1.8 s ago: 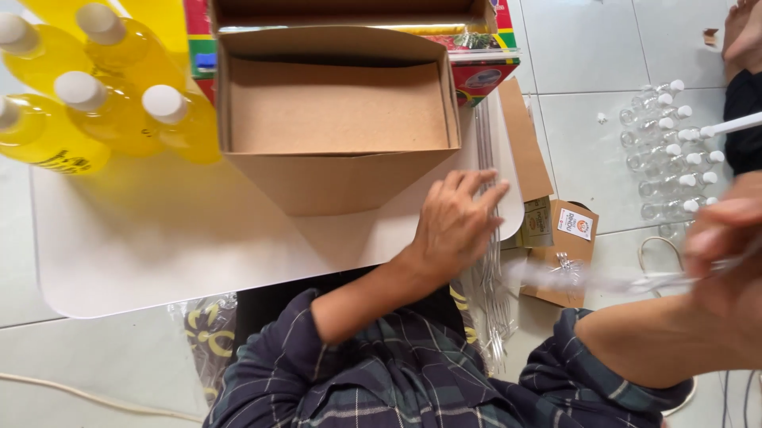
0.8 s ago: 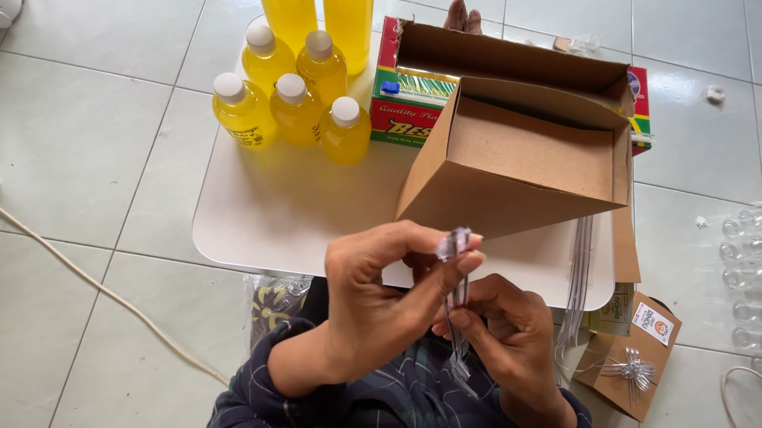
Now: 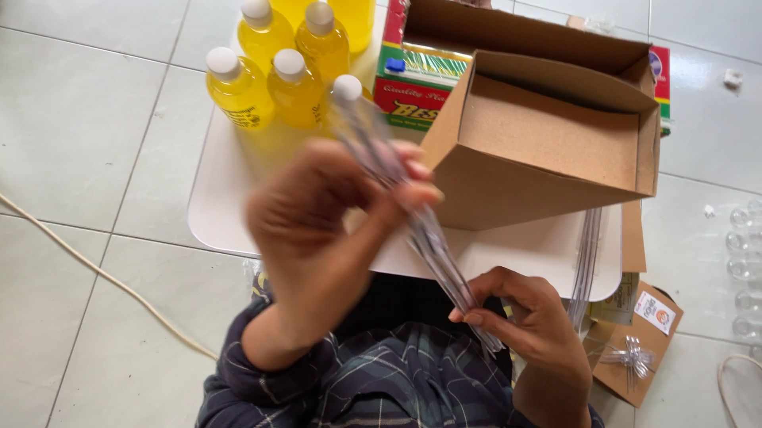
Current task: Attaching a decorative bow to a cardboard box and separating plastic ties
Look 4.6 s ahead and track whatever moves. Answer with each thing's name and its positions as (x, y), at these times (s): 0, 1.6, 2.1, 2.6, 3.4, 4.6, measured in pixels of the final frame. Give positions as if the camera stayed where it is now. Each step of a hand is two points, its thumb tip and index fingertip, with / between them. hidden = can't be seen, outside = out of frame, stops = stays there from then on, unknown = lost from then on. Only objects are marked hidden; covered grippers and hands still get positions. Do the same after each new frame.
silver pull-bow ribbon: (417, 220) hidden (282, 203) (319, 214) (352, 261) (377, 227)
brown cardboard box with white label: (542, 143) (542, 143) (487, 154) (477, 194) (492, 232) (459, 192)
right hand: (464, 320)/(465, 304) (494, 300)/(525, 255) (470, 210)/(517, 42) (506, 228)/(504, 136) (537, 291)/(544, 296) (561, 213)/(548, 172)

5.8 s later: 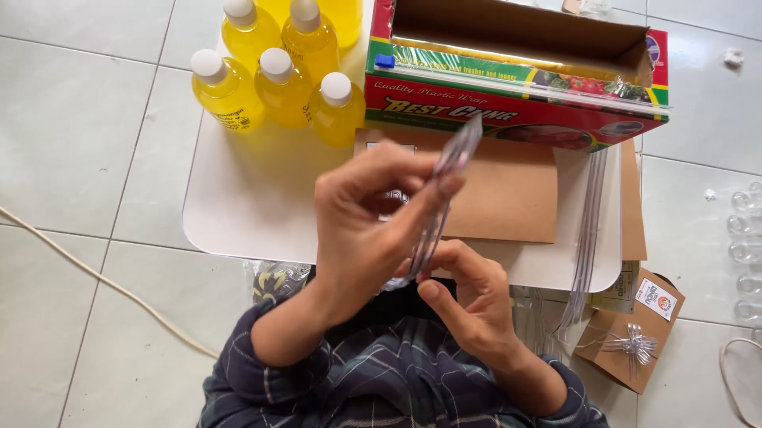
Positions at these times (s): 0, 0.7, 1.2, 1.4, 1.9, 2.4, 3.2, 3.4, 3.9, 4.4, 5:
silver pull-bow ribbon: (443, 196) (478, 161) (453, 169) (461, 165) (458, 167) (447, 168) (459, 186) (458, 186) (448, 190) (445, 191) (442, 194)
left hand: (457, 189)/(455, 170) (444, 239)/(440, 201) (452, 235)/(455, 218) (461, 230)/(458, 207) (451, 217)/(462, 199) (457, 224)/(439, 202) (455, 269)/(458, 233) (451, 276)/(458, 240) (450, 276)/(454, 232) (451, 271)/(444, 217) (449, 271)/(437, 214)
right hand: (422, 286)/(416, 260) (479, 148)/(484, 124) (505, 216)/(510, 188) (471, 290)/(487, 265) (482, 306)/(500, 282) (475, 292)/(488, 282) (519, 281)/(518, 272) (526, 276)/(517, 273) (517, 293)/(518, 282) (481, 306)/(500, 273) (482, 311)/(494, 268)

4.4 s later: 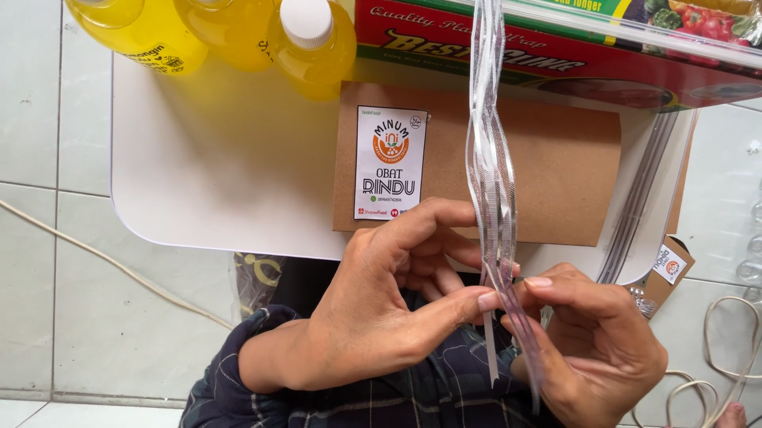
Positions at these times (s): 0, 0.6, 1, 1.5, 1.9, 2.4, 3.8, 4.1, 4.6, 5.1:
silver pull-bow ribbon: (491, 172) (484, 175) (481, 165) (487, 165) (484, 159) (484, 128) (494, 144) (492, 161) (495, 168) (483, 180)
left hand: (489, 306)/(490, 222) (485, 305)/(479, 217) (490, 295)/(470, 202) (487, 290)/(473, 208) (491, 303)/(490, 266) (492, 276)/(498, 272) (504, 287)/(515, 280) (504, 296)/(515, 287) (504, 291)/(513, 282) (493, 287)/(506, 276)
right hand: (508, 324)/(543, 291) (507, 328)/(532, 277) (492, 332)/(540, 266) (497, 317)/(553, 271) (491, 298)/(556, 253) (479, 284)/(529, 233) (473, 315)/(535, 266) (474, 329)/(537, 282) (476, 345)/(534, 300) (468, 365)/(525, 319)

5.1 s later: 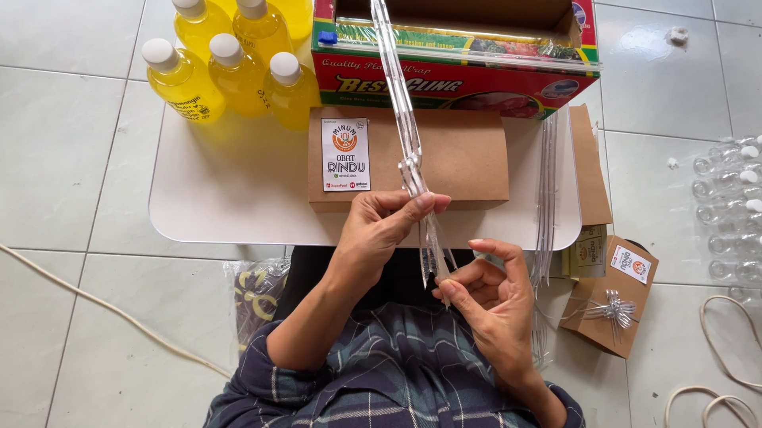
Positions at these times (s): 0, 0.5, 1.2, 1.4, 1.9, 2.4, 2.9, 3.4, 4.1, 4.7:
silver pull-bow ribbon: (408, 143) (402, 162) (369, 116) (357, 105) (337, 88) (356, 66) (388, 27) outside (434, 16) (432, 15)
left hand: (430, 202)/(443, 203) (410, 182)/(424, 181) (385, 134)/(400, 133) (374, 120)/(389, 120) (352, 102)/(365, 98) (364, 85)/(380, 82) (391, 44)/(409, 43) (364, 6)/(385, 10) (436, 35)/(454, 24) (437, 34)/(451, 32)
right hand: (443, 291)/(473, 242) (448, 303)/(473, 256) (447, 301)/(469, 262) (447, 302)/(467, 264) (452, 301)/(470, 265) (452, 292)/(464, 261) (509, 268)/(513, 247) (513, 215)/(518, 198) (410, 159)/(419, 148) (425, 167)/(415, 163)

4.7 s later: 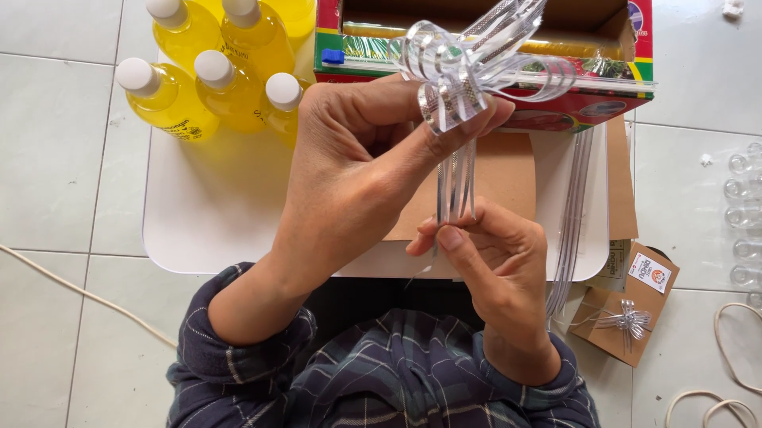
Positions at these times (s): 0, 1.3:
silver pull-bow ribbon: (467, 71) (395, 56)
left hand: (476, 122)/(494, 114) (405, 90)/(429, 67)
right hand: (444, 235)/(433, 230) (423, 271)/(413, 269)

